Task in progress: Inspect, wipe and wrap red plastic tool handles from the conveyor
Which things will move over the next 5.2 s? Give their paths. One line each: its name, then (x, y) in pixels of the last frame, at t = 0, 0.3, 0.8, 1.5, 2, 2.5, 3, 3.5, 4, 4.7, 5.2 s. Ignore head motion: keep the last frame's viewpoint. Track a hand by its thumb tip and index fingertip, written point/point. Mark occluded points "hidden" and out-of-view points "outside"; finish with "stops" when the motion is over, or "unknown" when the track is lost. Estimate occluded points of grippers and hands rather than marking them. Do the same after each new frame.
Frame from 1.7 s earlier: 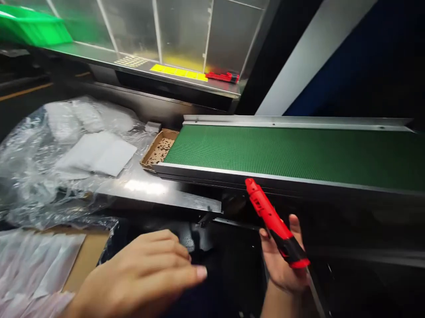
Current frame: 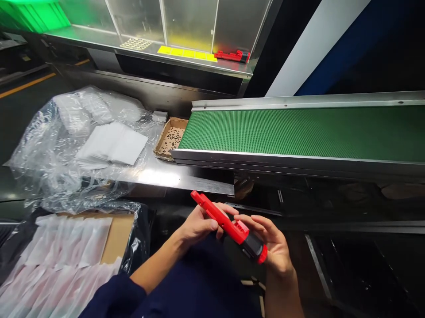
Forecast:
red and black plastic tool handle: (229, 227) (220, 219) (215, 212) (217, 211) (217, 210) (217, 210) (212, 211) (202, 202) (161, 181) (83, 152) (123, 148)
left hand: (219, 225)/(231, 220) (211, 222)/(218, 217) (210, 219)/(216, 209) (213, 216)/(218, 206) (215, 214)/(218, 206) (219, 216)/(220, 207) (214, 214)/(216, 208) (196, 200)/(200, 200) (151, 172)/(159, 177) (65, 142)/(88, 149) (111, 137)/(123, 143)
right hand: (265, 259)/(252, 219) (254, 257)/(252, 227) (238, 231)/(239, 225) (234, 230)/(234, 220) (234, 228)/(233, 218) (235, 221)/(235, 211) (231, 227)/(229, 213) (228, 219)/(230, 221) (201, 179)/(194, 180) (110, 158)/(113, 155) (142, 153)/(146, 158)

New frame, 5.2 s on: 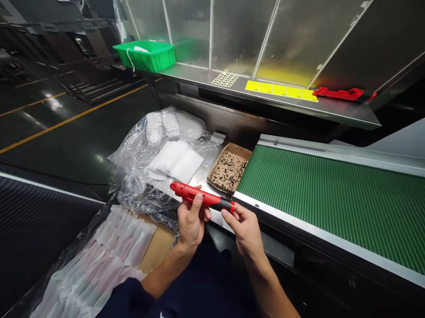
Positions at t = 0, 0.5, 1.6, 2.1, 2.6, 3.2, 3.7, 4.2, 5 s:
red and black plastic tool handle: (203, 197) (210, 206) (210, 202) (209, 203) (206, 209) (198, 197) (201, 204) (206, 204) (206, 205)
left hand: (202, 194)/(201, 187) (216, 207)/(211, 198) (215, 202)/(208, 192) (213, 204)/(208, 194) (216, 210)/(209, 201) (197, 192)/(195, 188) (205, 204)/(202, 193) (208, 202)/(205, 192) (209, 201)/(205, 191)
right hand: (220, 210)/(218, 209) (233, 218)/(234, 224) (232, 212)/(235, 221) (230, 213)/(228, 220) (228, 207)/(232, 216) (225, 211)/(229, 214) (220, 204)/(216, 195) (227, 205)/(220, 196) (233, 211)/(221, 204)

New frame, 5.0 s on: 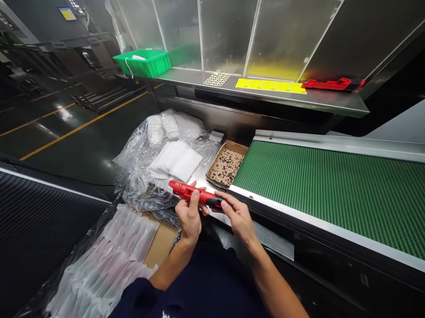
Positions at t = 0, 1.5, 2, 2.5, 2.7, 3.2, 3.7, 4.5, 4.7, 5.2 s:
red and black plastic tool handle: (197, 195) (137, 175) (136, 173) (141, 169) (150, 164) (226, 187) (247, 206) (237, 212) (237, 210) (234, 212)
small white wiping pad: (216, 136) (216, 136) (221, 136) (225, 136) (222, 138) (261, 217) (310, 202) (273, 212) stops
left hand: (198, 190)/(197, 183) (130, 165)/(145, 161) (130, 166)/(139, 160) (135, 162)/(141, 158) (145, 157)/(151, 151) (224, 172)/(233, 164) (247, 189)/(261, 183) (241, 194)/(259, 194) (240, 195)/(256, 191) (237, 197)/(251, 191)
right hand: (221, 199)/(212, 194) (198, 126)/(201, 127) unknown

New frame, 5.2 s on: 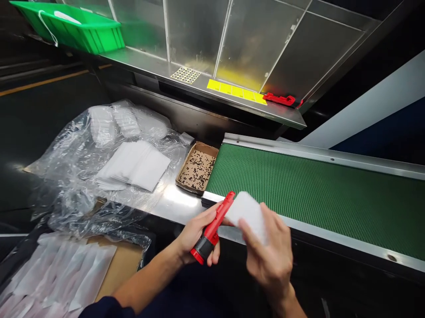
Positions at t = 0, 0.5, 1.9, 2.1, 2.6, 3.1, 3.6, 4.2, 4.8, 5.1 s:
red and black plastic tool handle: (213, 228) (168, 234) (184, 245) (196, 236) (198, 243) (200, 252) (179, 220) (178, 220) (187, 221) (190, 221)
small white wiping pad: (247, 217) (236, 239) (193, 171) stops
white foam sleeve: hidden hidden (139, 170) (138, 170) (136, 169) (134, 169) (123, 234) (128, 242) (169, 224) (177, 227)
left hand: (216, 212)/(228, 201) (173, 219)/(187, 205) unknown
right hand: (251, 233)/(238, 218) (240, 247)/(238, 232) (182, 233)/(183, 236) (191, 231)/(190, 229) unknown

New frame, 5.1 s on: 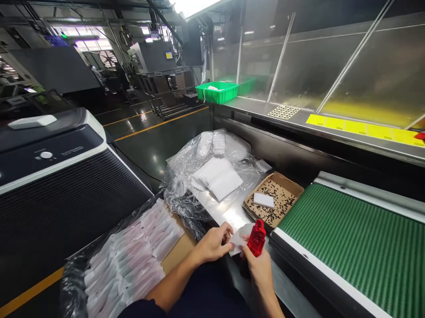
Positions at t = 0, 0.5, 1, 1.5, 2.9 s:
red and black plastic tool handle: (256, 242) (248, 268) (253, 281) (254, 288) (251, 269)
white foam sleeve: (241, 238) (242, 228) (251, 244) (253, 255) (251, 269)
left hand: (231, 246)/(233, 238) (233, 224)/(236, 224) (247, 252)/(253, 248) (245, 273)/(245, 277) (241, 275)/(243, 278)
right hand: (239, 240)/(241, 237) (244, 252)/(241, 239) (248, 256)/(249, 247) (259, 269)/(251, 283) (253, 280)/outside

